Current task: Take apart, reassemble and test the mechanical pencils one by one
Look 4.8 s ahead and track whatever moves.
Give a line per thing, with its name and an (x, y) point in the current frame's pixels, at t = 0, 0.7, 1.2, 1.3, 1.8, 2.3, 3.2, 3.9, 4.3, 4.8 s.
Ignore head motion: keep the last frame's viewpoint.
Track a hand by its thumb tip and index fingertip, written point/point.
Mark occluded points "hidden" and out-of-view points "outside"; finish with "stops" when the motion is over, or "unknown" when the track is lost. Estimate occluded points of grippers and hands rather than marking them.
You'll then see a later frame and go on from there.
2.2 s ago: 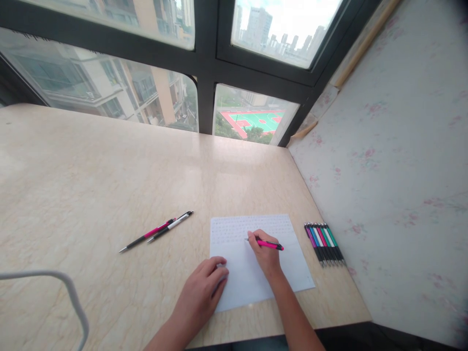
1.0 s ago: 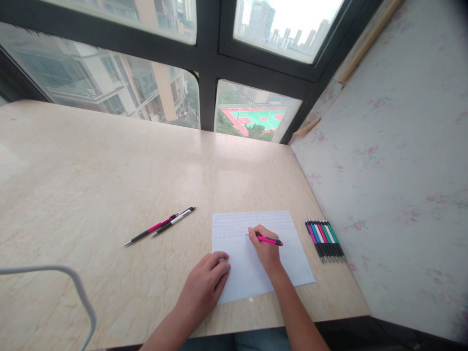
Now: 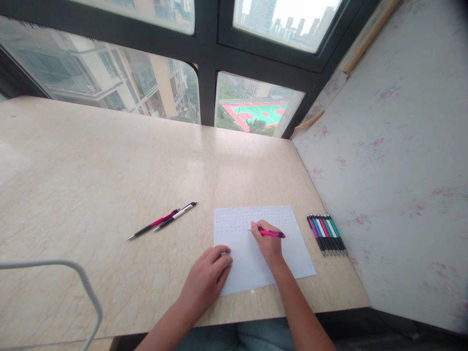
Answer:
pink mechanical pencil with black grip: (268, 233) (276, 230) (286, 230) (285, 233) (293, 244) (290, 241) (283, 240) stops
right hand: (254, 224)/(258, 237) (260, 221)/(263, 234) (272, 220)/(277, 210) (274, 224)/(279, 212) (287, 232)/(292, 219) (295, 239)/(296, 224) (287, 239)/(298, 223) (288, 240)/(301, 225) (284, 239)/(290, 224) (282, 240)/(281, 230)

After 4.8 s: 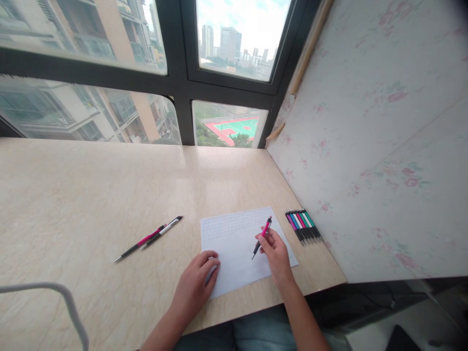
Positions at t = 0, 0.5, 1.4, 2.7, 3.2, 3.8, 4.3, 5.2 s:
pink mechanical pencil with black grip: (263, 237) (254, 247) (253, 247) (289, 229) stops
right hand: (261, 237)/(262, 230) (252, 245)/(252, 244) (257, 253)/(256, 251) (293, 234)/(293, 235) (294, 232)/(295, 235) (296, 233)/(296, 236) (294, 233)/(295, 235) (277, 239)/(278, 243)

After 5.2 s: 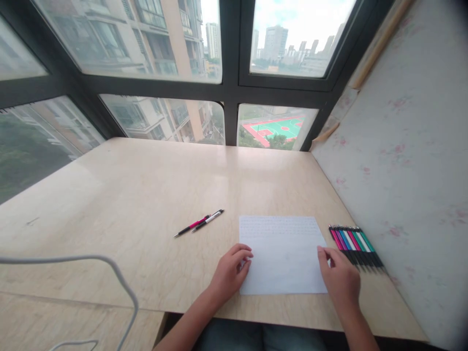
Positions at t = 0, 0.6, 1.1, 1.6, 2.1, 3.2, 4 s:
white mechanical pencil: (209, 220) (210, 220) (217, 222) (228, 223) (246, 247) (249, 257) (247, 256)
pink mechanical pencil with black grip: (192, 226) (198, 224) (210, 225) (219, 231) (216, 233) stops
small metal pencil tip cone: (194, 231) hidden hidden hidden (268, 255) (274, 262) (276, 259)
black pencil grip sleeve: (200, 226) hidden hidden hidden (258, 251) (264, 261) (263, 259)
left hand: (248, 262)/(255, 262) (201, 227)/(202, 224) (211, 231)/(213, 230) (225, 228)/(224, 229) (255, 253)/(254, 250) (258, 257)/(258, 259) (258, 258)/(257, 255)
right hand: (321, 250)/(321, 255) (314, 256)/(314, 264) (316, 257)/(314, 265) (317, 257)/(315, 266) (272, 255)/(267, 266) (272, 263)/(271, 259) (276, 261)/(273, 259)

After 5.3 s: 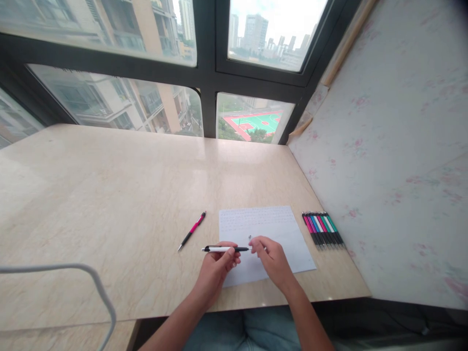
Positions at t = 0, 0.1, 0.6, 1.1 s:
black pencil grip sleeve: (242, 249) (243, 251) (254, 248) (255, 231)
left hand: (235, 249)/(236, 247) (236, 252)/(237, 249) (228, 243)/(229, 242) (229, 244)/(229, 242)
right hand: (255, 240)/(250, 250) (251, 246)/(249, 261) (262, 251)/(258, 249) (259, 235)/(257, 236)

